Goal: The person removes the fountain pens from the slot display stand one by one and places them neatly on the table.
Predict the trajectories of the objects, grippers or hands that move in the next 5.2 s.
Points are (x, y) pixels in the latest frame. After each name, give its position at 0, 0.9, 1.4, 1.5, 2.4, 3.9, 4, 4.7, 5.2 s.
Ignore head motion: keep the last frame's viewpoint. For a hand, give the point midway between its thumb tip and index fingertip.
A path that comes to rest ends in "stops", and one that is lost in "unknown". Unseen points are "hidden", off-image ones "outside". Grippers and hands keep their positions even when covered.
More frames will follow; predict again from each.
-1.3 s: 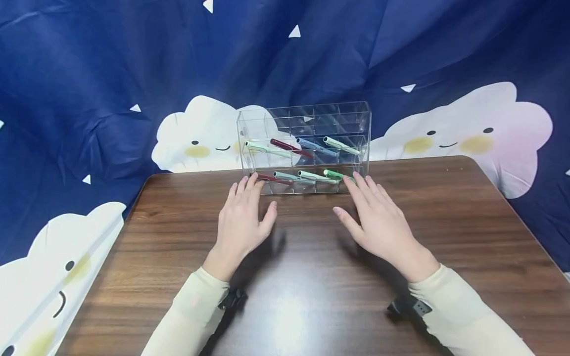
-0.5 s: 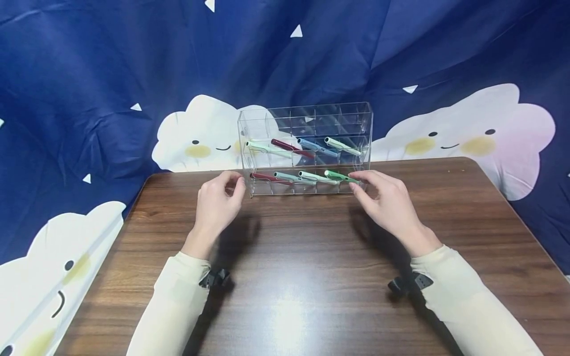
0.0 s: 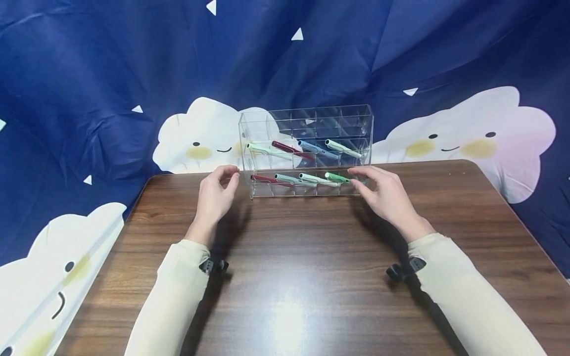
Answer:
bright green fountain pen: (339, 178) (340, 178) (340, 179) (340, 179) (345, 166) (381, 185) (381, 190) (384, 210) (387, 219)
left hand: (244, 171) (252, 161) stops
right hand: (357, 175) (346, 177) (346, 177) (345, 177) (353, 166) (386, 177) (385, 179) (390, 198) (390, 206)

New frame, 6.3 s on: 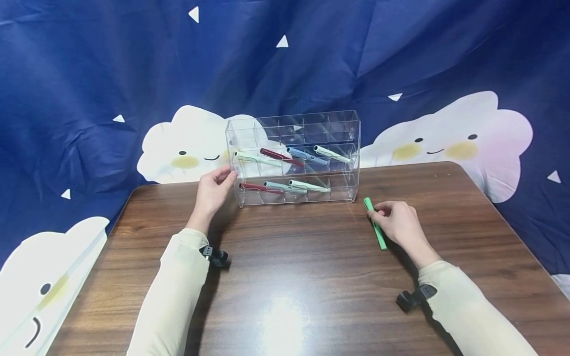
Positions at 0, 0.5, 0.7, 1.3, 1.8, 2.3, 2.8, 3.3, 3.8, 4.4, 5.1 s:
pale mint-white fountain pen: (331, 154) (331, 154) (331, 154) (331, 154) (331, 154) (331, 154) (331, 154) (331, 154) (331, 154) (333, 149) (339, 143)
right hand: (379, 209) (381, 199) (380, 195) (370, 178) (362, 168) (350, 158) (341, 152) (335, 151) (335, 152) (337, 147) (343, 141)

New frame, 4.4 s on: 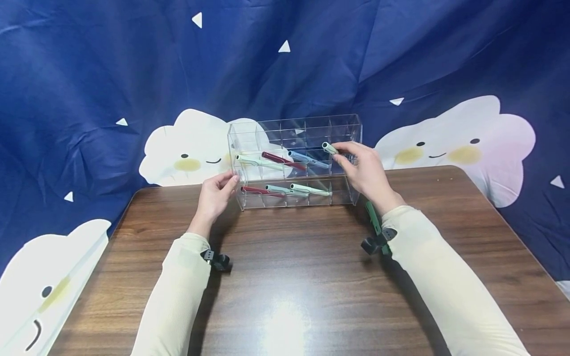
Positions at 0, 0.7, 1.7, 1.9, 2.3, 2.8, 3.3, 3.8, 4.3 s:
pale mint-white fountain pen: (335, 152) (340, 147) (361, 163) (366, 171) (375, 181) (384, 190) (387, 197) (389, 208) (390, 217)
right hand: (339, 151) (345, 145) (367, 163) (371, 168) (380, 176) (388, 184) (392, 190) (394, 198) (395, 207)

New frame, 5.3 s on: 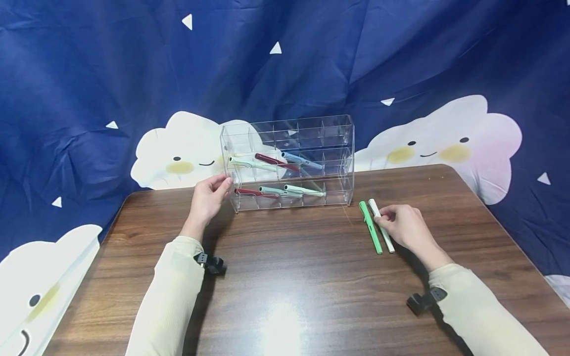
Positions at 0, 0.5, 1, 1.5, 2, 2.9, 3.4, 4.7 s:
right hand: (384, 216) (382, 216) (383, 214) (382, 207) (375, 200) (351, 191) (334, 191) (308, 188)

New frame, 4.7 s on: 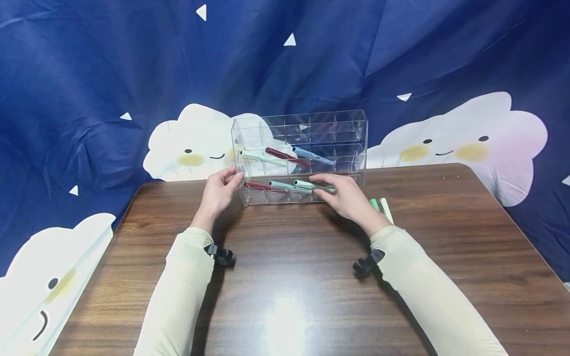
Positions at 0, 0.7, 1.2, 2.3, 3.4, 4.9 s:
pale mint-white fountain pen: (313, 186) (312, 187) (313, 185) (317, 177) (327, 172) (366, 196)
right hand: (318, 184) (317, 186) (318, 184) (321, 175) (332, 173) (369, 188)

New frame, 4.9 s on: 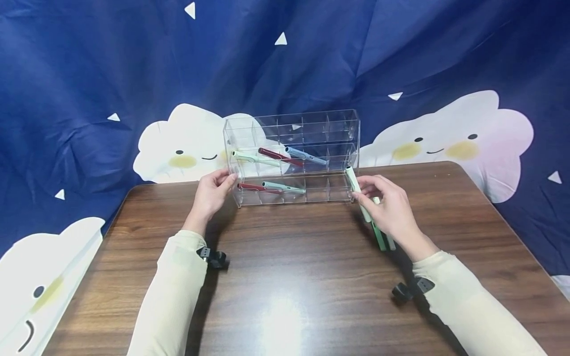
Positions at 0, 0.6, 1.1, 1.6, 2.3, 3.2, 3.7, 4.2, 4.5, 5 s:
pale mint-white fountain pen: (359, 195) (372, 199) (380, 203) (387, 211) (394, 219) stops
right hand: (362, 187) (377, 191) (383, 194) (391, 200) (398, 208) (396, 211) (399, 205) (392, 191) (386, 187) (373, 180)

